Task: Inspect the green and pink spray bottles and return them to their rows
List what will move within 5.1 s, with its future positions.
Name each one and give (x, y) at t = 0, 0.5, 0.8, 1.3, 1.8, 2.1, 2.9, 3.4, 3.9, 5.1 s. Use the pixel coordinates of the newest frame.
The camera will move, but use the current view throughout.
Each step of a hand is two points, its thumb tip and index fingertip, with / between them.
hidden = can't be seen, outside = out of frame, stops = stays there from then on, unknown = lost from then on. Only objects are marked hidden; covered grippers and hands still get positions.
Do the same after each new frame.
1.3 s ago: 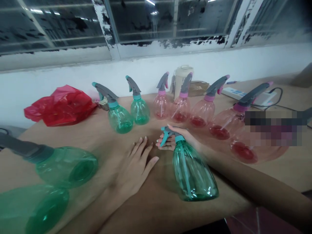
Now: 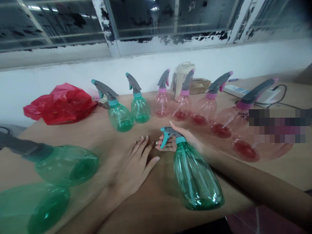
green spray bottle: (194, 172) (190, 169) (191, 170) (197, 177) (195, 176) (196, 173) (195, 172) (176, 148) (120, 144) (72, 145)
left hand: (157, 159)/(153, 144) (157, 159)/(154, 144) (157, 160)/(153, 143) (158, 160)/(153, 144) (157, 160)/(153, 141) (157, 159)/(152, 140) (157, 160)/(153, 142) (164, 175)/(161, 157) (163, 173)/(161, 163) (164, 174)/(159, 161)
right hand: (170, 124)/(164, 135) (170, 123)/(163, 134) (170, 123)/(163, 134) (168, 130)/(165, 140) (167, 129)/(159, 140) (168, 129)/(162, 137) (170, 127)/(164, 137) (174, 110)/(166, 108) (96, 112)/(102, 108) (71, 136)/(84, 112)

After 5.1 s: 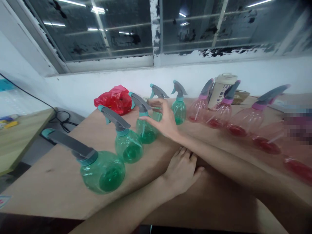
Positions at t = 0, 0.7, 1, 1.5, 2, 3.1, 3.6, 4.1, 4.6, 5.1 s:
green spray bottle: (158, 110) (160, 111) (166, 116) (200, 139) (205, 139) (220, 168) (228, 169) (229, 166) (236, 168) (231, 167)
left hand: (204, 169)/(197, 157) (202, 168)/(198, 153) (203, 168)/(201, 157) (222, 187)/(221, 178) (228, 193)/(227, 188) (201, 170)/(206, 155) (200, 161)/(202, 153) (188, 149)/(184, 141) stops
right hand: (144, 119)/(152, 103) (155, 111)/(165, 105) (160, 118)/(171, 110) (196, 140)/(201, 122) (200, 113)/(195, 110) (209, 120)/(200, 129) (210, 122)/(203, 132) (210, 122)/(202, 129) (210, 123)/(206, 130) (211, 122)/(204, 130)

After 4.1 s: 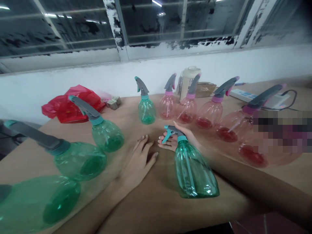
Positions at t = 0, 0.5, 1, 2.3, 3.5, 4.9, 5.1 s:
green spray bottle: (193, 166) (198, 167) (195, 166) (196, 172) (196, 175) (128, 119) (129, 118)
left hand: (156, 154)/(154, 144) (156, 153)/(154, 143) (156, 154)/(154, 143) (157, 153)/(154, 142) (156, 153)/(154, 142) (163, 166)/(159, 153) (163, 166)/(159, 153)
right hand: (174, 123)/(166, 132) (174, 124)/(169, 133) (175, 123)/(168, 132) (175, 125)/(171, 133) (174, 126)/(171, 135) (106, 97)/(110, 93) (109, 98)/(114, 96)

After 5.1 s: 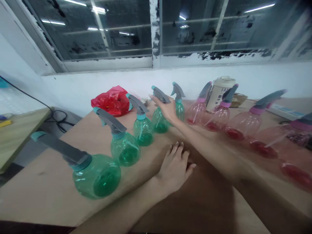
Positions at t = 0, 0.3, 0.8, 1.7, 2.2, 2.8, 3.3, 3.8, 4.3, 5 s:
green spray bottle: (179, 107) (179, 107) (179, 107) (180, 113) (210, 146) (213, 156) (232, 166) (238, 174) (243, 180) (242, 178)
left hand: (195, 165)/(189, 153) (194, 165)/(189, 152) (194, 164)/(189, 152) (194, 164)/(189, 152) (202, 165)/(187, 148) (216, 185)/(202, 149) (206, 164)/(204, 153) (201, 158)/(200, 153) stops
right hand: (153, 96)/(153, 95) (152, 104)/(154, 102) (167, 115)/(171, 103) (176, 112)/(185, 107) (212, 151)/(211, 136) (209, 135)/(203, 126) (216, 138)/(204, 129) (214, 134)/(201, 131) (217, 131)/(205, 134) (217, 133)/(206, 132)

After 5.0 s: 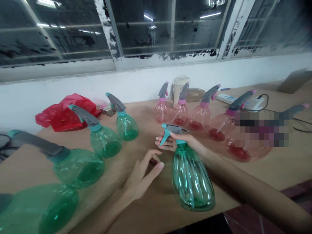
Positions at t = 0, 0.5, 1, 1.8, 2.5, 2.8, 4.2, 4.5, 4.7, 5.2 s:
green spray bottle: (190, 173) (189, 171) (188, 169) (191, 175) (192, 170) (193, 173) (180, 155) (164, 137) (158, 128) (144, 118)
left hand: (161, 162)/(162, 156) (153, 154)/(151, 144) (155, 157)/(150, 146) (155, 157)/(150, 146) (155, 157)/(150, 146) (156, 157)/(150, 145) (156, 160)/(151, 147) (156, 161)/(152, 150) (157, 162)/(153, 151) (158, 164)/(153, 152)
right hand: (170, 134)/(162, 135) (172, 131)/(163, 132) (171, 130)/(163, 133) (172, 128)/(163, 135) (182, 124)/(170, 126) (180, 127)/(175, 131) (173, 121)/(165, 121) (151, 118)/(153, 113) (146, 112)/(149, 107) (133, 103)/(136, 97)

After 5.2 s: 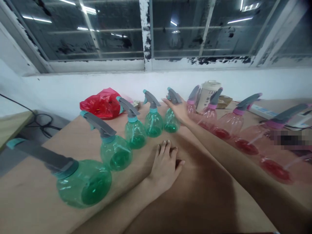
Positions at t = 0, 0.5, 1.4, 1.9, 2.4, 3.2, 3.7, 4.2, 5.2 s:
pink spray bottle: (191, 107) (191, 107) (187, 112) (187, 135) (182, 152) (173, 180) (175, 188) stops
left hand: (183, 162)/(177, 150) (182, 161)/(177, 149) (180, 160)/(175, 148) (188, 156)/(174, 133) unknown
right hand: (165, 99)/(167, 95) (163, 101)/(168, 94) (191, 95)/(197, 100) (193, 116)/(200, 126) (222, 153)/(216, 154) (196, 160)/(191, 157) (195, 143)/(191, 138) (194, 147)/(192, 137) (200, 145)/(192, 138)

